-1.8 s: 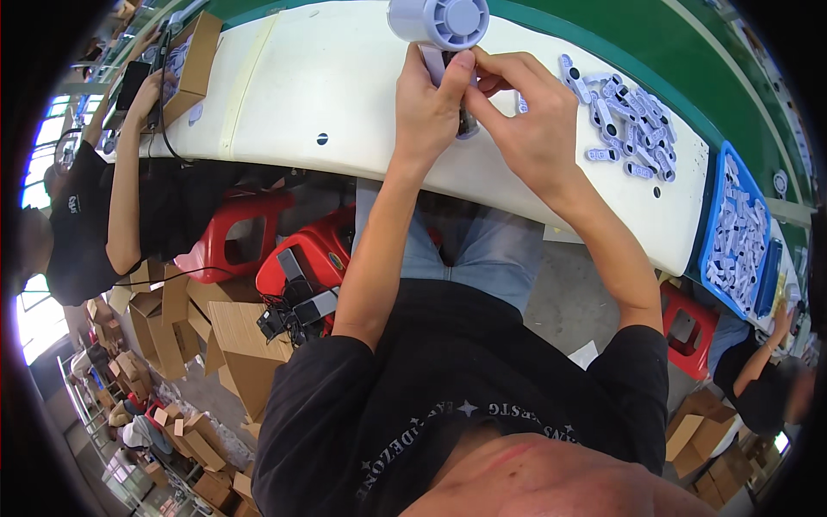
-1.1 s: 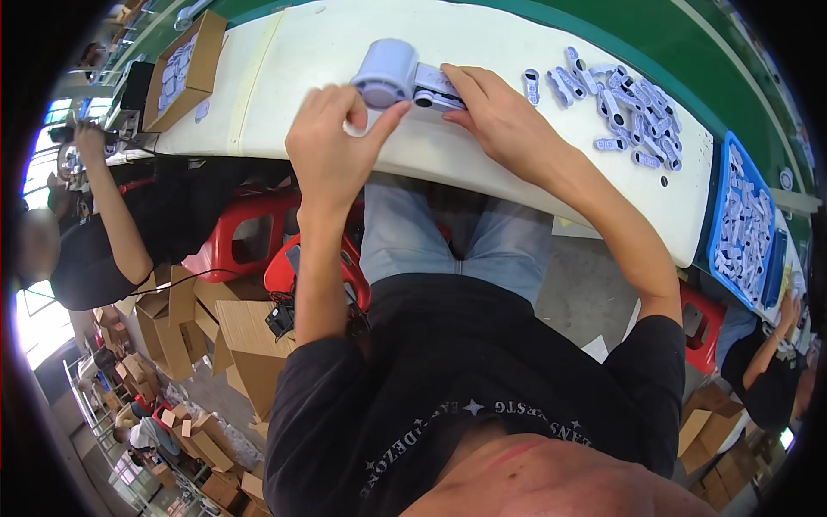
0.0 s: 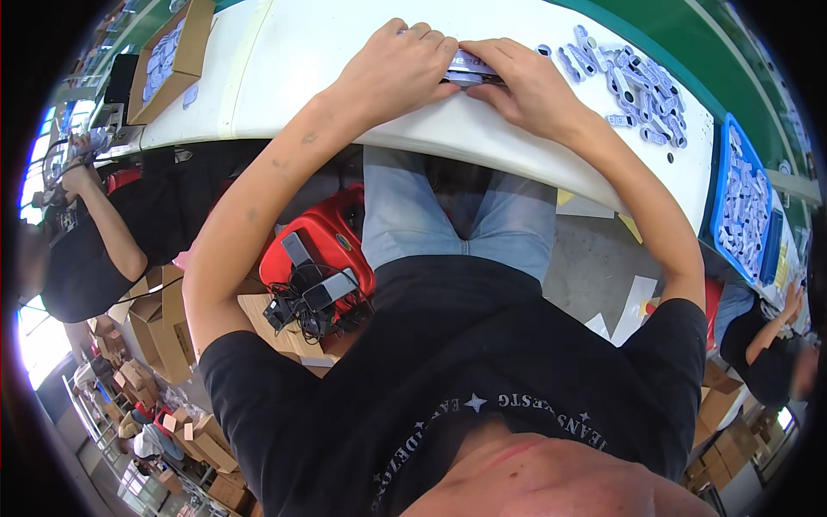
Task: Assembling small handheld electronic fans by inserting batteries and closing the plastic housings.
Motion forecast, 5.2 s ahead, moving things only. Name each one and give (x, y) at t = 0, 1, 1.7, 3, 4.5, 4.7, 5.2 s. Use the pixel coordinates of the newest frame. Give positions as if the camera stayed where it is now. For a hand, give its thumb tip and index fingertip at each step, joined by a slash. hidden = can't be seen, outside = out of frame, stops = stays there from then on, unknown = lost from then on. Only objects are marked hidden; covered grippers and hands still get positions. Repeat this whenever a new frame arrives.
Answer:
lavender handheld fan: (459, 65) outside (772, 146) stops
lavender handheld fan: hidden outside hidden (421, 63) (417, 72) (421, 65) (422, 56)
small lavender fan handle cover: hidden hidden hidden (475, 83) (455, 82) stops
left hand: (450, 82)/(444, 47) outside unknown
right hand: (479, 86)/(467, 47) (638, 19)/outside (608, 60)/(612, 49) (473, 92)/(479, 67) (465, 93)/(473, 73) (462, 94)/(471, 73) (462, 100)/(457, 58)

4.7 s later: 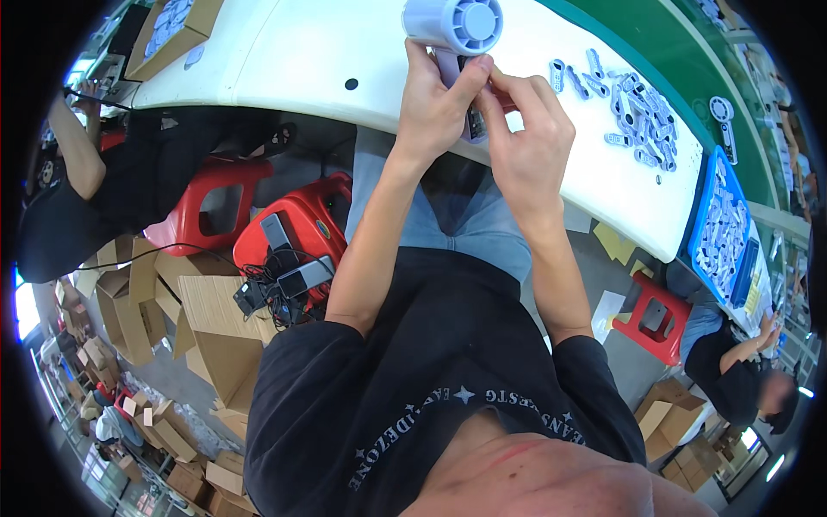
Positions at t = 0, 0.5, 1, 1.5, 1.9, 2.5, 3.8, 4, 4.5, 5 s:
lavender handheld fan: (455, 57) (461, 48) (480, 71) (482, 65) (482, 66) outside (686, 77) stops
lavender handheld fan: hidden hidden hidden hidden hidden hidden (393, 69) (422, 78) (476, 79) (469, 76)
small lavender fan handle cover: hidden hidden hidden hidden hidden hidden (565, 112) (569, 123) (529, 101) (502, 96)
left hand: (481, 59)/(455, 33) (455, 67)/(440, 56) (464, 87)/(468, 48) (461, 74)/(461, 40) (464, 75)/(462, 41) outside (342, 38)/(407, 17) (363, 54)/(444, 48) (437, 53)/(473, 45) (445, 47)/(461, 45)
right hand: (479, 93)/(491, 75) (476, 99)/(477, 59) (484, 99)/(484, 58) (486, 86)/(484, 46) (483, 86)/(485, 50) (587, 22)/(596, 0) (573, 125)/(577, 114) (581, 115)/(594, 113) (528, 105)/(537, 81) (502, 96)/(512, 76)

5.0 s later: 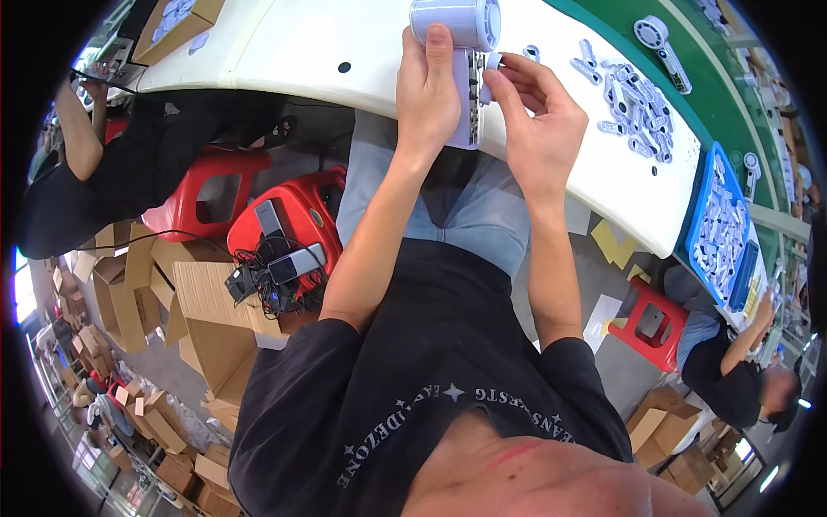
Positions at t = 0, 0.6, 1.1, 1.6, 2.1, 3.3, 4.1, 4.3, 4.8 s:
lavender handheld fan: (461, 62) (460, 57) (446, 47) (429, 29) (457, 63) (511, 6) (481, 61) (461, 58) (454, 48)
small lavender fan handle cover: (490, 78) (480, 65) (480, 60) (471, 42) (450, 70) hidden hidden hidden (480, 48)
left hand: (432, 28)/(452, 31) (442, 27)/(450, 32) (470, 45)/(457, 26) (440, 34)/(443, 14) (458, 71)/(457, 39) (527, 43)/(524, 26) (468, 75)/(467, 52) (457, 75)/(452, 48) (453, 70)/(453, 34)
right hand: (490, 77)/(500, 58) (482, 76)/(491, 59) (467, 77)/(480, 64) (465, 86)/(466, 49) (471, 88)/(465, 52) (570, 54)/(577, 32) (499, 90)/(491, 46) (484, 81)/(476, 39) (474, 71)/(469, 35)

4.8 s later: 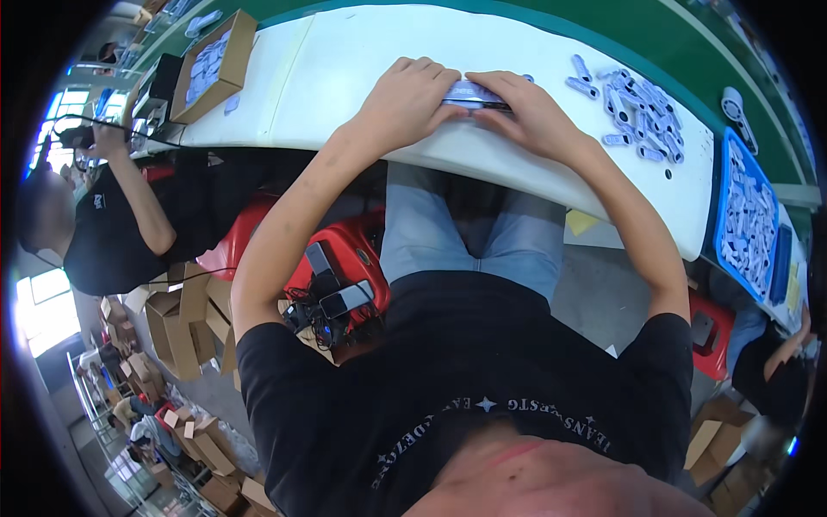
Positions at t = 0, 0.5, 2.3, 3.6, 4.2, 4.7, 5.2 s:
left hand: (464, 113)/(458, 79) (463, 106)/(463, 73) (401, 224)/(397, 212) unknown
right hand: (483, 111)/(472, 77) (488, 121)/(487, 89) (571, 215)/(574, 209) (551, 208)/(580, 197) (537, 196)/(568, 189) (591, 322)/(599, 292) outside

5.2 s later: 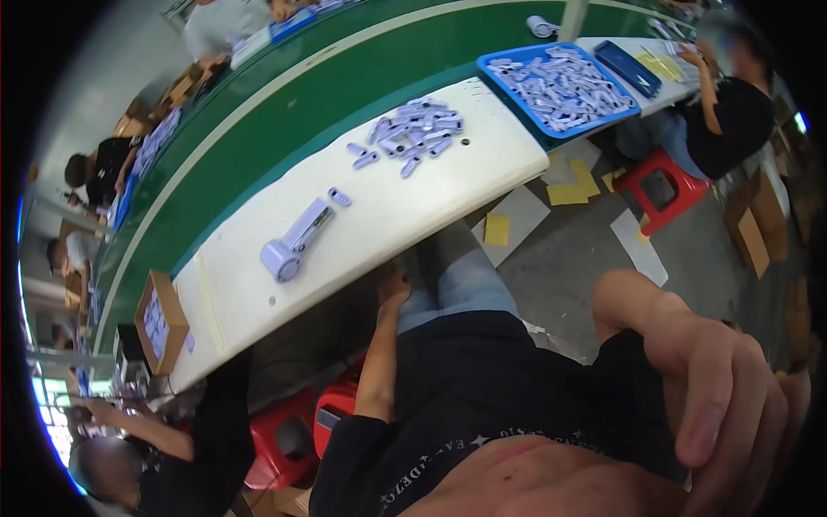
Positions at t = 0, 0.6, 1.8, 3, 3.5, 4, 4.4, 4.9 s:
lavender handheld fan: (295, 240) (295, 240) (266, 137) (392, 38) (391, 60) (382, 65) (360, 47) (376, 55)
small lavender fan handle cover: (306, 239) (306, 239) (281, 145) (396, 40) hidden hidden hidden hidden
left hand: (407, 275)/(401, 273) (406, 267)/(405, 266) (246, 131)/(235, 112) (311, 107)/(344, 92) (303, 157)/(327, 153) (311, 159)/(327, 160) (299, 125)/(313, 133) (317, 85)/(313, 115)
right hand: (731, 432)/(769, 385) (746, 425)/(756, 430) (296, 159)/(294, 139) (398, 39)/(390, 48) (393, 36)/(379, 43) (383, 44)/(366, 46) (384, 49)/(347, 68) (409, 62)/(361, 74)

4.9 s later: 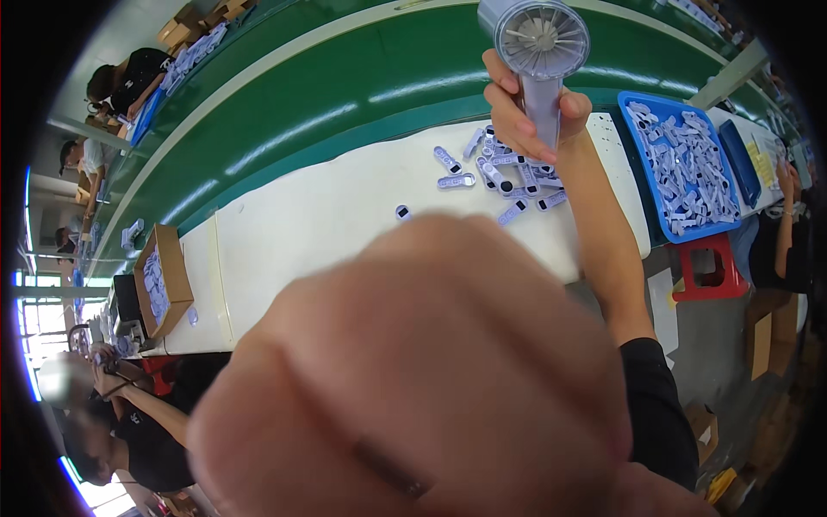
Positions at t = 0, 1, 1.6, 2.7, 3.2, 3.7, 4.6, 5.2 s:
lavender handheld fan: (540, 71) (534, 46) (565, 50) (554, 37) (574, 43) (587, 45) (579, 42) (538, 50)
left hand: (579, 373)/(516, 389) (195, 413)/(226, 426) unknown
right hand: (582, 107)/(503, 87) (566, 27)/(518, 11) (555, 47)/(555, 48) (569, 36)/(548, 31) (590, 46)/(572, 45) (603, 46)/(575, 39) (581, 43)/(571, 41) (541, 63)/(562, 54)

